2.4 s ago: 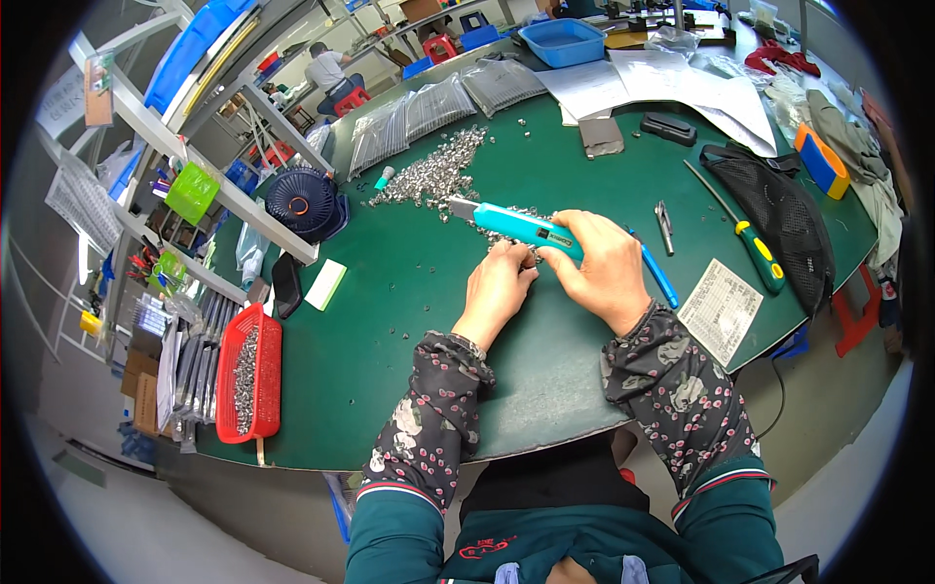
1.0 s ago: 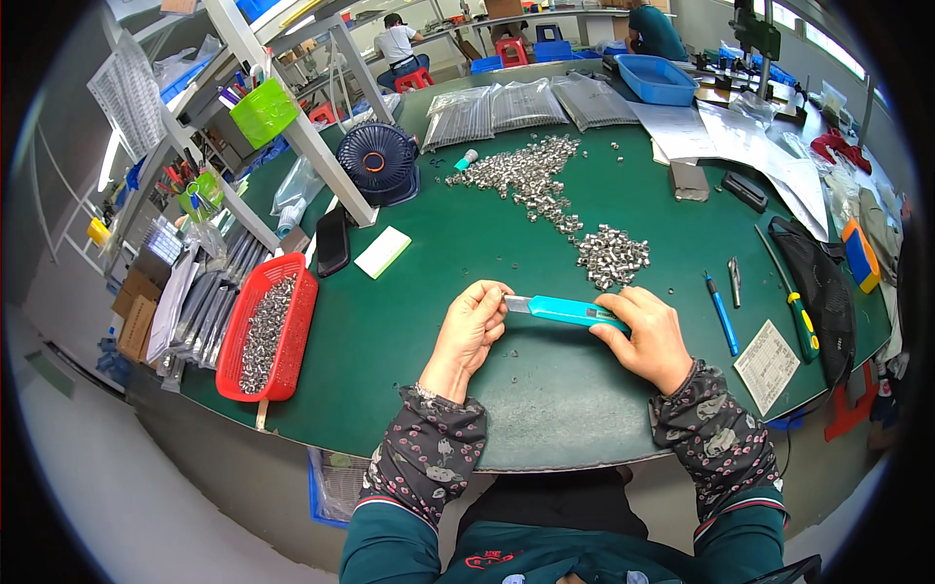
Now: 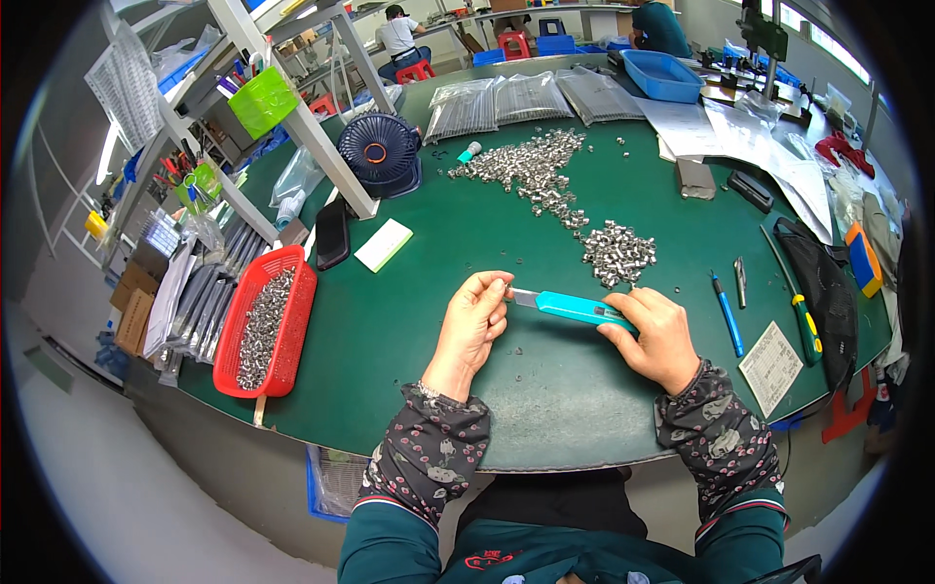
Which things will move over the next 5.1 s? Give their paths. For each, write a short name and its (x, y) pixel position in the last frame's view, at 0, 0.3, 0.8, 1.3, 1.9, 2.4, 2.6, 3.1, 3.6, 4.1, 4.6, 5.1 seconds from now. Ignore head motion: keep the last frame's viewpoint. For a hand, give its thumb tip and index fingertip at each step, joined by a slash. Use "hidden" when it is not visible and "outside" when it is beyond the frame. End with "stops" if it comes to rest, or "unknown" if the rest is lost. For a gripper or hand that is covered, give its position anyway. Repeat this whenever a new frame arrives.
teal utility knife: (576, 308) (575, 309) (577, 305) (577, 308) (579, 298) (580, 306) (578, 308) (576, 312) (576, 316) (577, 308) (596, 289) (580, 302)
left hand: (498, 281)/(507, 281) (503, 283)/(508, 283) (484, 275)/(496, 279) (493, 278)/(505, 275) (495, 281)/(507, 286) (495, 281)/(507, 279) (495, 282)/(508, 279) (498, 281)/(516, 284) (505, 280)/(514, 303) (499, 281)/(506, 309) (491, 279)/(506, 279) (491, 280)/(502, 276)
right hand: (605, 329)/(614, 306) (602, 330)/(612, 309) (604, 327)/(617, 305) (606, 329)/(617, 306) (608, 327)/(621, 302) (607, 329)/(619, 303) (606, 329)/(617, 305) (603, 334)/(614, 311) (605, 336)/(615, 311) (612, 333)/(619, 305) (624, 319)/(628, 292) (611, 327)/(618, 300)

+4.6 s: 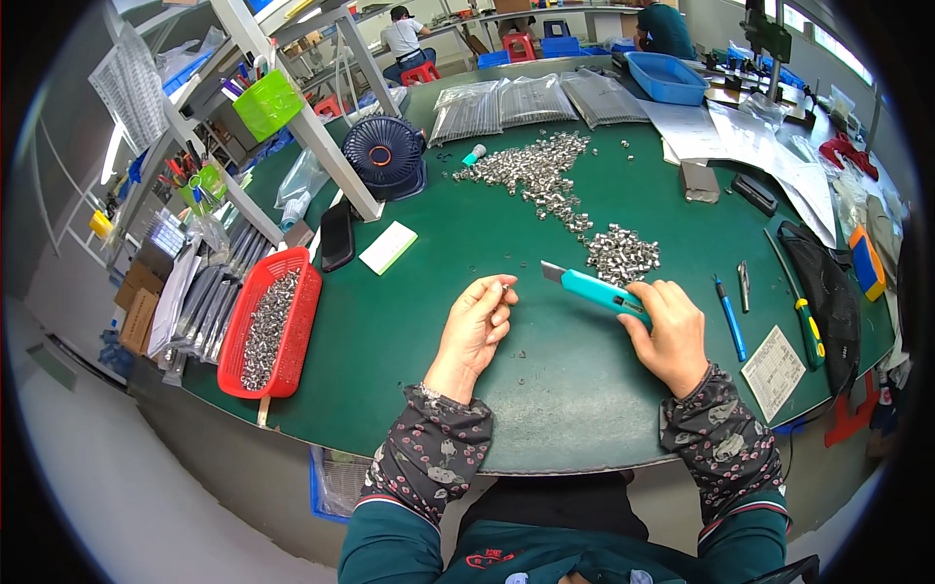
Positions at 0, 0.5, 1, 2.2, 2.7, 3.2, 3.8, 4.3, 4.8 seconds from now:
teal utility knife: (599, 292) (583, 305) (587, 300) (579, 312) (578, 314) (575, 316) (574, 313) stops
right hand: (627, 322)/(631, 296) (614, 330)/(621, 303) (617, 326)/(625, 300) (608, 333)/(610, 314) (607, 334)/(608, 317) (607, 337)/(602, 318) (607, 333)/(608, 307) (612, 330)/(613, 299) (615, 328)/(616, 295)

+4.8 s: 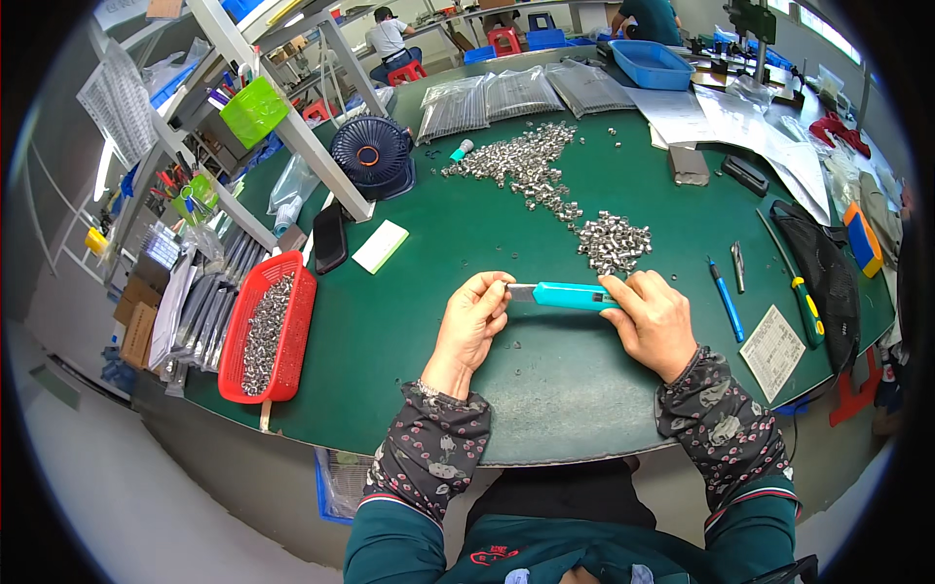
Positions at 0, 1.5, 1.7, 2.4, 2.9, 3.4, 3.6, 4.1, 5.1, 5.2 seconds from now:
teal utility knife: (570, 296) (572, 300) (572, 300) (571, 299) (572, 300) (589, 263) (599, 253) (620, 225) (601, 255) (582, 276)
small silver metal part: (507, 288) (508, 289) (507, 290) (507, 293) (507, 293) (495, 290) (486, 300) hidden hidden hidden
left hand: (499, 282)/(508, 279) (499, 279)/(508, 283) (498, 278)/(508, 284) (497, 278)/(506, 289) (495, 273)/(504, 294) (483, 269)/(497, 294) (478, 269)/(491, 287) (559, 285)/(555, 283) (497, 280)/(499, 278) (476, 282)/(483, 279)
right hand: (609, 315)/(608, 281) (608, 317)/(608, 289) (608, 316)/(608, 288) (607, 316)/(607, 286) (608, 316)/(607, 284) (629, 294)/(628, 262) (634, 293)/(629, 265) (654, 264)/(661, 232) (632, 281)/(640, 252) (613, 300)/(619, 274)

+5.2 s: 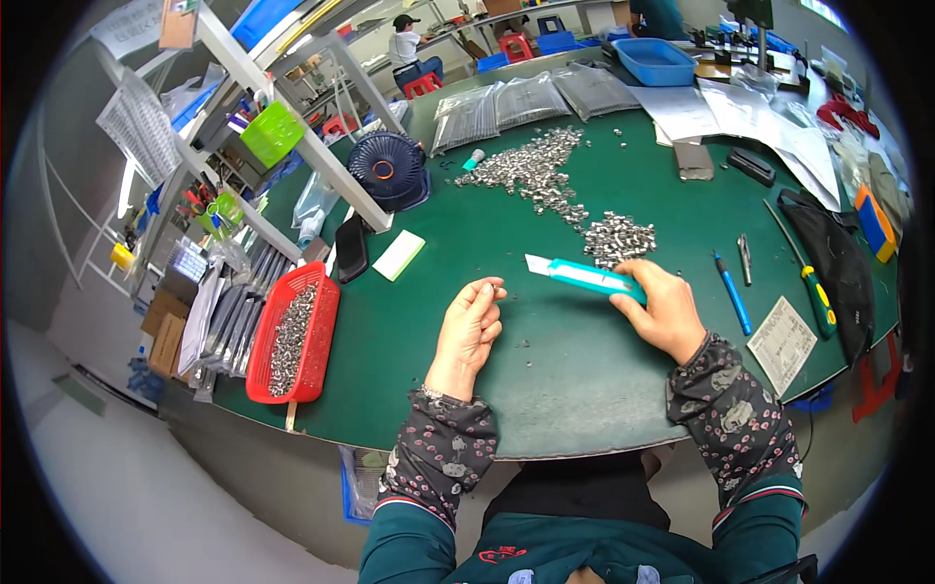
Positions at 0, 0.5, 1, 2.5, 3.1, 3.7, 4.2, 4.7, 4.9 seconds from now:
teal utility knife: (587, 276) (567, 303) (571, 291) (568, 306) (567, 306) (566, 308) (565, 311) (564, 317) (564, 319)
small silver metal part: (494, 286) (504, 291) (504, 294) (508, 299) (507, 301) (506, 303) (503, 309) stops
left hand: (487, 285)/(494, 282) (494, 286)/(501, 287) (492, 287)/(503, 291) (498, 289)/(508, 293) (496, 287)/(507, 298) (494, 284)/(506, 300) (494, 284)/(504, 307) (495, 283)/(502, 310) (498, 287)/(501, 316)
right hand: (618, 298)/(622, 272) (599, 321)/(601, 301) (602, 317)/(604, 293) (602, 323)/(603, 298) (605, 323)/(605, 296) (605, 324)/(604, 297) (604, 327)/(603, 299) (600, 332)/(600, 307) (601, 332)/(601, 310)

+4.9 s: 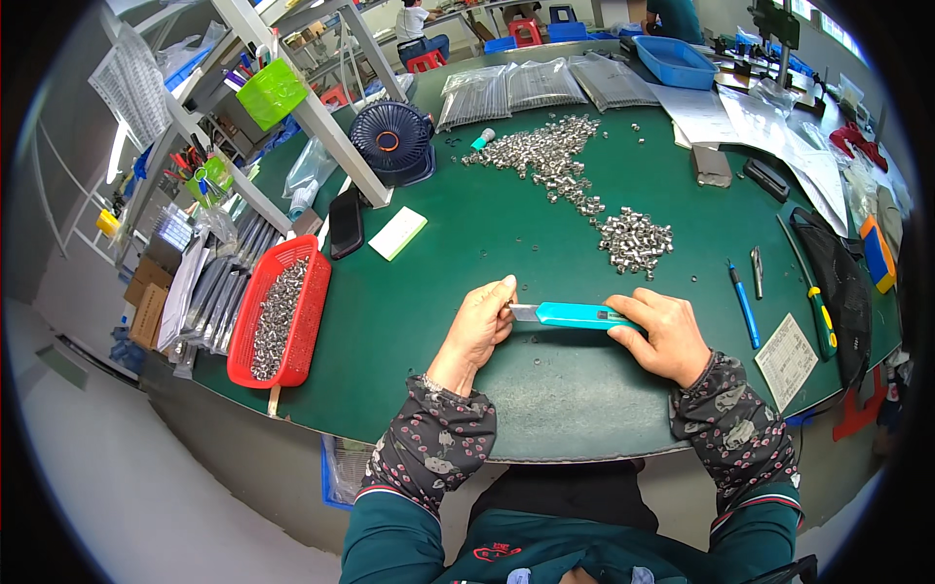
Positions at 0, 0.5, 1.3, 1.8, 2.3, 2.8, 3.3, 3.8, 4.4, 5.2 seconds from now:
teal utility knife: (576, 315) (578, 319) (587, 309) (583, 303) (581, 306) (584, 299) (606, 261) (594, 290) (583, 306) (581, 302)
small silver metal part: (508, 307) (512, 321) (522, 318) (512, 285) (516, 290) (516, 289) (507, 283) (507, 278) (517, 289) (507, 280)
left hand: (507, 276)/(508, 307) (521, 297)/(508, 319) (527, 297)/(511, 324) (500, 278)/(505, 275) (507, 283)/(512, 283) (507, 282)/(514, 284) (496, 274)/(510, 278) (497, 276)/(511, 273) (511, 280)/(521, 287) (492, 272)/(505, 274)
right hand: (613, 333)/(614, 309) (620, 332)/(620, 304) (637, 311)/(627, 282) (621, 322)/(622, 297) (615, 326)/(614, 305) (622, 320)/(625, 293) (648, 295)/(643, 260) (627, 314)/(637, 289) (619, 328)/(629, 300) (617, 325)/(626, 302)

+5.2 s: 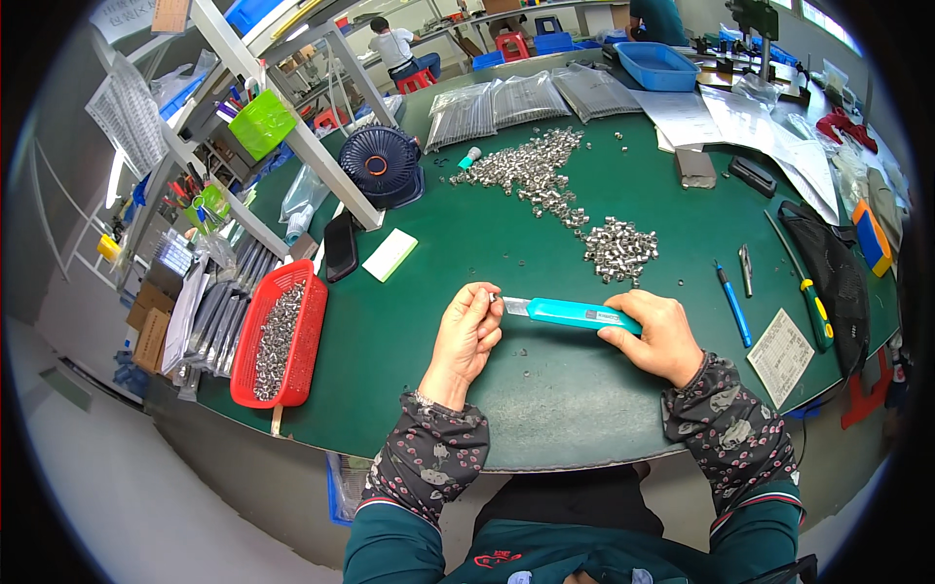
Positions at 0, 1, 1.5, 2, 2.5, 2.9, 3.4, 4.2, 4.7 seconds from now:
teal utility knife: (568, 314) (616, 246) (616, 245) (616, 245) (595, 274) (570, 311) (570, 314) (592, 287) (584, 297)
small silver metal part: hidden hidden hidden (591, 274) (521, 290) (501, 292) (505, 302) (501, 298) (498, 291)
left hand: (480, 289)/(493, 290) (493, 280)/(507, 290) (595, 282)/(581, 278) (594, 287)/(584, 279) (515, 286)/(518, 289) (485, 287)/(496, 286) (493, 289)/(504, 297) (488, 285)/(506, 299) (488, 288)/(500, 283)
right hand: (604, 334)/(613, 310) (644, 279)/(658, 258) (642, 279)/(659, 255) (641, 278)/(655, 255) (627, 296)/(636, 275) (606, 329)/(603, 312) (607, 331)/(608, 310) (623, 312)/(627, 280) (616, 321)/(621, 291)

